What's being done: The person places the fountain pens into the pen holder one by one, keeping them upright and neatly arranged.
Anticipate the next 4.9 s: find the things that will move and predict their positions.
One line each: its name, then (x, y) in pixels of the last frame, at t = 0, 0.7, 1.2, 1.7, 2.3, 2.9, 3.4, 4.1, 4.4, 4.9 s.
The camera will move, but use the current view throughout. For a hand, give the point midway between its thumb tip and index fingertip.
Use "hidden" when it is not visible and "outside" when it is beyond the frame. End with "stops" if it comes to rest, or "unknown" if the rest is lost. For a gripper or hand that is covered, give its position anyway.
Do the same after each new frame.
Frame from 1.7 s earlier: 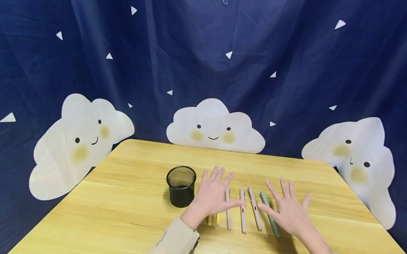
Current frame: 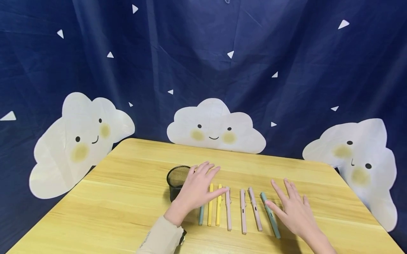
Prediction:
left hand: (222, 179) (205, 175) (193, 173) (185, 174) (180, 177) (179, 177) stops
right hand: (268, 191) (268, 190) (268, 191) (269, 192) (270, 193) (270, 196) (270, 200) (270, 200) (269, 200) (268, 202)

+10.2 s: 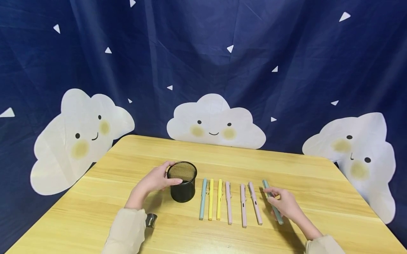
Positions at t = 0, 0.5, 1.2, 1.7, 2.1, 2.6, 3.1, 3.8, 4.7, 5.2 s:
teal fountain pen: (273, 202) (269, 197) (261, 191) (254, 187) (248, 182) (240, 177) (232, 173) (219, 171) (209, 164) (201, 161)
right hand: (266, 195) (262, 191) (256, 184) (250, 180) (245, 174) (237, 168) (228, 165) (218, 162) (209, 156) (202, 154)

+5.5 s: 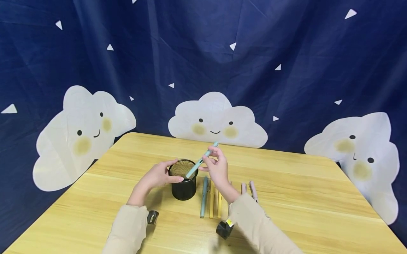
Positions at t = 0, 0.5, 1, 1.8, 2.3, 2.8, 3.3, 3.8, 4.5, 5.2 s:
teal fountain pen: (202, 160) (199, 162) (193, 168) (192, 171) (190, 174) (190, 176) (188, 177) (184, 176) stops
right hand: (203, 153) (204, 150) (197, 155) (195, 159) (193, 159) (192, 161) (193, 161) (194, 163) (204, 166) (215, 168)

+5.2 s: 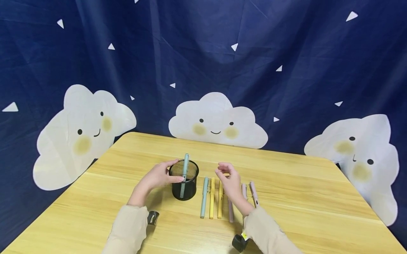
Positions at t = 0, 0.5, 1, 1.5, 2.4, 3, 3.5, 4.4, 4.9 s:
right hand: (216, 168) (223, 170) (233, 172) (241, 175) (251, 181) (255, 187) (255, 190) (251, 192) (252, 193)

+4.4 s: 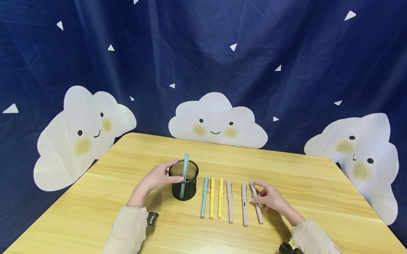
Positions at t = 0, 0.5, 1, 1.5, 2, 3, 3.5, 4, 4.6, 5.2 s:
pale pink fountain pen: (256, 202) (256, 202) (257, 202) (259, 202) (261, 201) (262, 198) (261, 195) (259, 190) (253, 186) (247, 184)
right hand: (251, 192) (252, 192) (252, 193) (255, 192) (255, 190) (257, 190) (256, 185) (256, 182) (251, 177) (246, 174)

